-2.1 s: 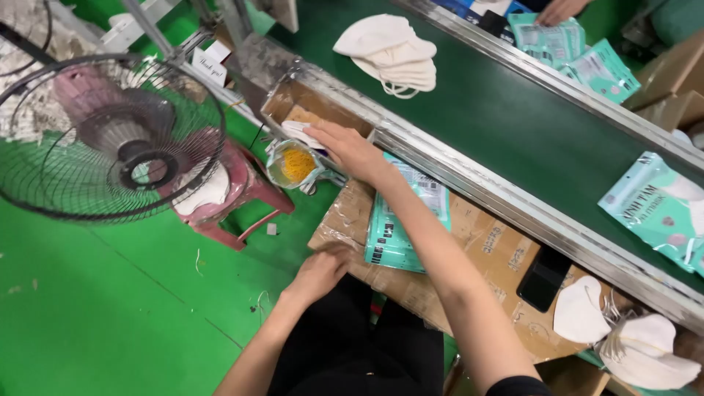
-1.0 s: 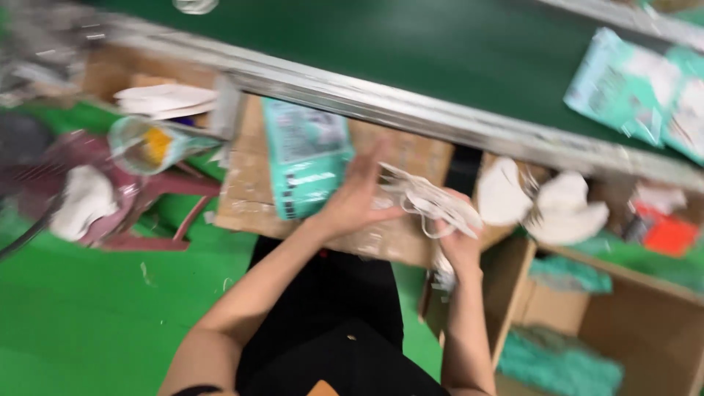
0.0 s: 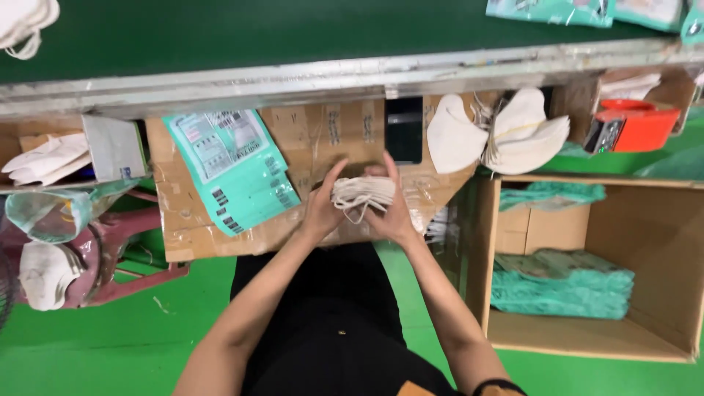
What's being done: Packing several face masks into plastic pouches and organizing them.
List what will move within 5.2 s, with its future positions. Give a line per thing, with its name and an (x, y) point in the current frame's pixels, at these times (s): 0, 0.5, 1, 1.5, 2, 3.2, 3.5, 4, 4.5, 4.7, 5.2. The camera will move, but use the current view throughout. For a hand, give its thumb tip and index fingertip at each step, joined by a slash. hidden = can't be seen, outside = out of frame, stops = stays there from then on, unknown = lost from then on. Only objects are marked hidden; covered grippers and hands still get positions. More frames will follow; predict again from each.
stack of white face masks: (363, 194) (351, 160) (288, 178) (300, 185) (291, 162) hidden hidden hidden hidden hidden hidden
teal plastic mask pouch: hidden (228, 153) (237, 145) (278, 129) (300, 148) (300, 214) (311, 217) (356, 132) (473, 23) stops
stack of empty teal pouches: (231, 168) (231, 168) (231, 168) (231, 168) (231, 168) (231, 168) (231, 168) (231, 168) (246, 172) stops
left hand: (361, 204)/(342, 160) (249, 174)/(245, 166) (262, 165)/(261, 152) (247, 184)/(227, 162) (320, 201)/(323, 191) (241, 207)/(248, 201) (270, 205)/(267, 197) (291, 161)/(267, 124) (213, 200)/(201, 181) (220, 200)/(206, 183) (220, 194)/(206, 176)
right hand: (359, 209)/(388, 157) (371, 161)/(375, 152) (299, 154)/(300, 148) (325, 156)/(328, 150) (334, 185)/(325, 181) (344, 184)/(342, 180) (338, 188)/(339, 183) (369, 136)/(374, 137) (302, 156)/(301, 135) (289, 171)/(289, 146) (284, 188)/(296, 152)

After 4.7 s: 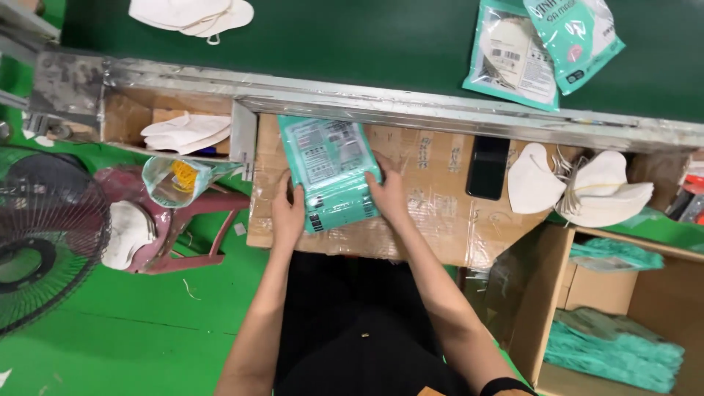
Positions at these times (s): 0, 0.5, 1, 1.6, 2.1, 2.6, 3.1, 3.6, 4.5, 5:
stack of empty teal pouches: (330, 173) (334, 168) (336, 169) (332, 188) (375, 213) (370, 268) (300, 282) (319, 160) (332, 158) (340, 168)
stack of white face masks: (192, 14) (192, 14) (192, 14) (192, 14) (192, 14) (192, 14) (192, 14) (192, 14) (192, 14) outside
left hand: (299, 187)/(289, 169) (299, 181)/(290, 162) (306, 188)/(292, 167) (302, 197)/(303, 187) (341, 220)/(345, 208) (336, 268)/(342, 245) (283, 283)/(285, 267) (307, 164)/(305, 155) (310, 170)/(293, 150) (347, 11)/outside
right hand: (366, 174)/(371, 151) (359, 189)/(378, 158) (365, 185)/(382, 157) (392, 181)/(380, 173) (383, 210)/(382, 197) (416, 64)/(411, 72) (190, 175)/(176, 170) (404, 154)/(398, 152) (361, 157)/(370, 132) (419, 176)/(421, 154)

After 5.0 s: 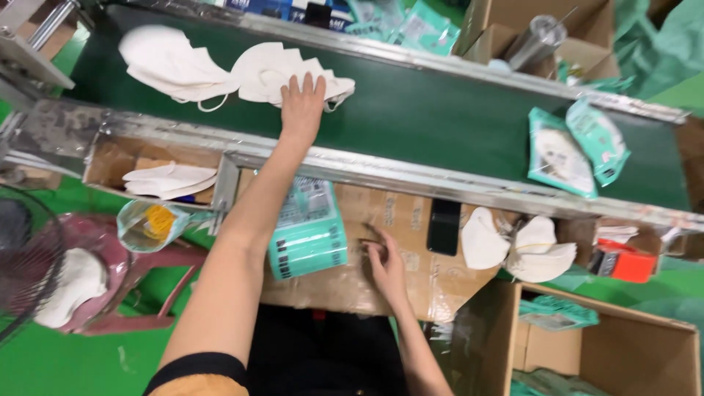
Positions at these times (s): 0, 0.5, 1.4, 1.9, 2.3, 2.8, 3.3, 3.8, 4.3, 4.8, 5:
stack of white face masks: (292, 75) (418, 265) (403, 284) (375, 243) (333, 254) (356, 259) (355, 224) hidden hidden hidden hidden
teal plastic mask pouch: hidden hidden hidden (289, 218) (293, 217) (333, 214) (347, 217) (357, 264) (365, 292) (356, 287) (396, 231)
left hand: (318, 103)/(319, 77) (394, 278)/(392, 224) (394, 296)/(385, 243) (310, 244)/(308, 237) (316, 240)/(316, 227) (319, 256)/(296, 231) (369, 278)/(367, 269) (351, 262)/(352, 251) (345, 266)/(342, 262) (361, 273)/(360, 268) (349, 250)/(347, 215)
right hand: (375, 246)/(377, 226) (407, 274)/(420, 250) (386, 296)/(425, 253) (394, 244)/(391, 233) (344, 242)/(343, 237) (366, 250)/(374, 238) (371, 258)/(367, 257) (395, 270)/(408, 250) (412, 259)/(411, 259) (381, 274)/(383, 266) (423, 234)/(432, 238)

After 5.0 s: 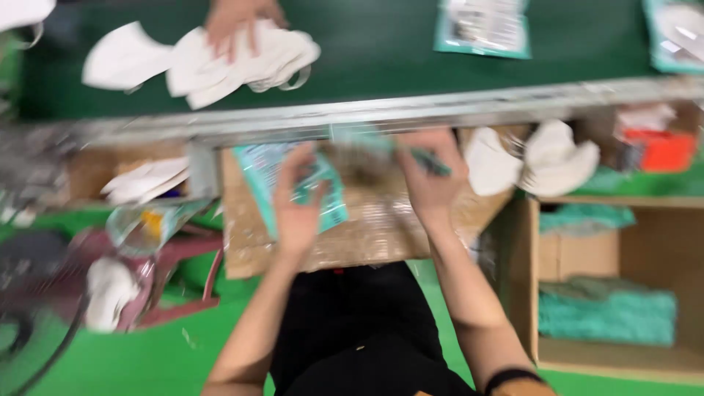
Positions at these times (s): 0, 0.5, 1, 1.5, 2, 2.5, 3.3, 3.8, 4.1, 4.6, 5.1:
stack of empty teal pouches: (284, 187) (284, 187) (284, 187) (284, 187) (284, 187) (284, 187) (197, 288) (265, 207) (277, 216) (277, 218) (285, 214)
teal plastic mask pouch: (385, 152) (486, 54) (486, 54) (486, 54) (486, 54) (486, 54) (486, 54) hidden hidden hidden hidden
bundle of empty teal pouches: (586, 219) (586, 219) (615, 244) (608, 249) (584, 244) (565, 254) (355, 213) (331, 196) (328, 200) (305, 182) (312, 177)
left hand: (325, 185)/(310, 149) (376, 272)/(372, 243) (380, 265)/(376, 235) (387, 271)/(383, 242) (372, 279)/(368, 249) (235, 193)/(237, 194) (178, 308)/(180, 284) (229, 229)/(229, 214) (244, 230)/(245, 228) (246, 250)/(249, 242) (252, 238)/(246, 222)
right hand: (396, 147)/(406, 149) (605, 242)/(606, 234) (608, 257)/(606, 242) (598, 263)/(593, 252) (564, 240)/(566, 239) (575, 268)/(588, 269) (389, 188)/(381, 191) (359, 178)/(357, 166) (343, 230)/(343, 204) (321, 232)/(337, 193) (332, 235)/(344, 195)

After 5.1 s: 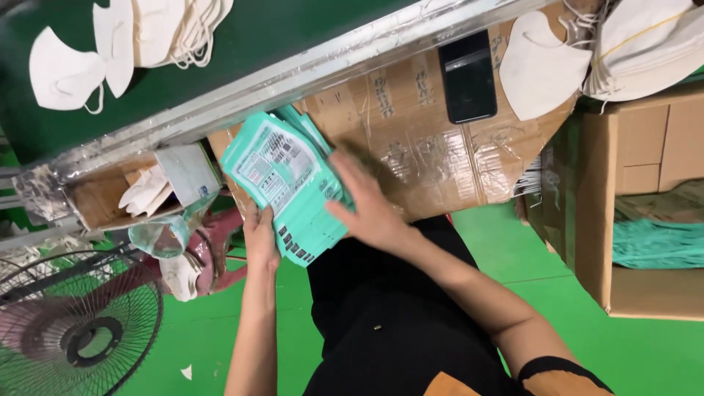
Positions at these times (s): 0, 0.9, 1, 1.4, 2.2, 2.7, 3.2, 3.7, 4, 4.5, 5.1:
stack of empty teal pouches: (284, 185) (294, 189) (293, 183) (296, 184) (291, 171) (294, 163) (290, 166) (271, 180) stops
stack of white face masks: (165, 33) (165, 33) (165, 33) (165, 33) (165, 33) (165, 33) (165, 33) (150, 2) (356, 93) (407, 140) (431, 161)
left hand: (269, 208)/(262, 192) (279, 216)/(274, 198) (277, 214)/(270, 197) (270, 198)/(244, 184) (260, 185)/(256, 172) (252, 156)/(251, 143) (261, 183)/(272, 161) (207, 1)/outside (394, 108)/(411, 89) (426, 168)/(372, 110) (436, 171)/(398, 115)
right hand: (328, 204)/(335, 154) (324, 191)/(325, 150) (322, 187)/(321, 146) (290, 147)/(295, 122) (326, 145)/(316, 121) (315, 111)/(321, 98) (341, 133)/(330, 117) (364, 139)/(359, 117) (414, 105)/(439, 32) (426, 159)/(432, 108) (427, 164)/(467, 89)

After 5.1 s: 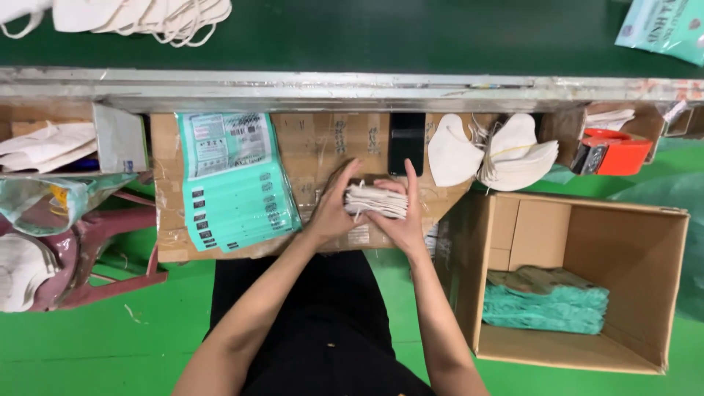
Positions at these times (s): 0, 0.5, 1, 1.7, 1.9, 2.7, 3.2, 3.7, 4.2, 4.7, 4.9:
stack of white face masks: (376, 201) (371, 179) (298, 174) (306, 209) (305, 238) (352, 186) hidden hidden hidden hidden hidden
teal plastic mask pouch: hidden hidden (235, 137) (294, 105) (257, 145) (307, 166) (364, 213) (348, 230) (333, 247) (317, 224) (371, 100)
left hand: (372, 215)/(356, 158) (297, 202)/(304, 189) (262, 158)/(262, 153) (285, 225)/(268, 217) (260, 208)/(251, 184) (337, 226)/(340, 203) (367, 261)/(371, 231) (300, 223)/(299, 212) (306, 227)/(301, 228) (304, 219)/(302, 204) (248, 149)/(198, 103)
right hand: (365, 208)/(408, 156) (393, 190)/(395, 177) (324, 161)/(319, 150) (320, 179)/(327, 160) (316, 201)/(329, 173) (366, 229)/(359, 216) (382, 234)/(388, 219) (406, 207)/(405, 198) (369, 213)/(373, 217) (335, 211)/(335, 204) (392, 108)/(406, 108)

